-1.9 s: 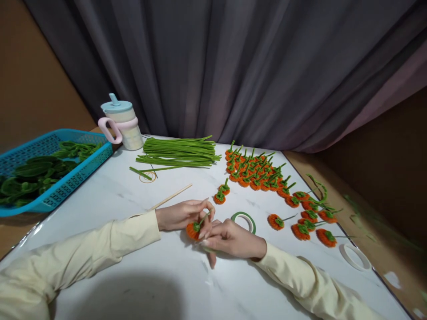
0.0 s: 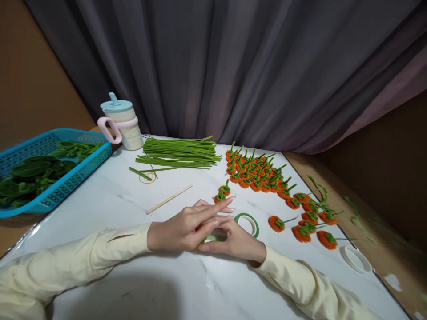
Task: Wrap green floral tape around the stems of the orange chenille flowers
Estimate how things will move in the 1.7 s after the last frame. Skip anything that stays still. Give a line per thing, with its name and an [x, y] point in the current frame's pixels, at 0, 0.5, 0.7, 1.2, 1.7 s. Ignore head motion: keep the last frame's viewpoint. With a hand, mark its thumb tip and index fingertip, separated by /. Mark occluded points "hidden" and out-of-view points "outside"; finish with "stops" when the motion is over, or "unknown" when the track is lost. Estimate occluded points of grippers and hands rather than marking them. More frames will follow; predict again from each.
orange chenille flower: [210, 242] [219, 249] [282, 281] [332, 246] [332, 246]
left hand: [217, 223]/[237, 198] [222, 277]/[242, 209] [216, 304]/[246, 256] outside/[210, 317] [173, 230]/[180, 208]
right hand: [202, 249]/[193, 234] [217, 267]/[210, 242] [291, 299]/[277, 274] [337, 277]/[341, 251] [336, 291]/[328, 259]

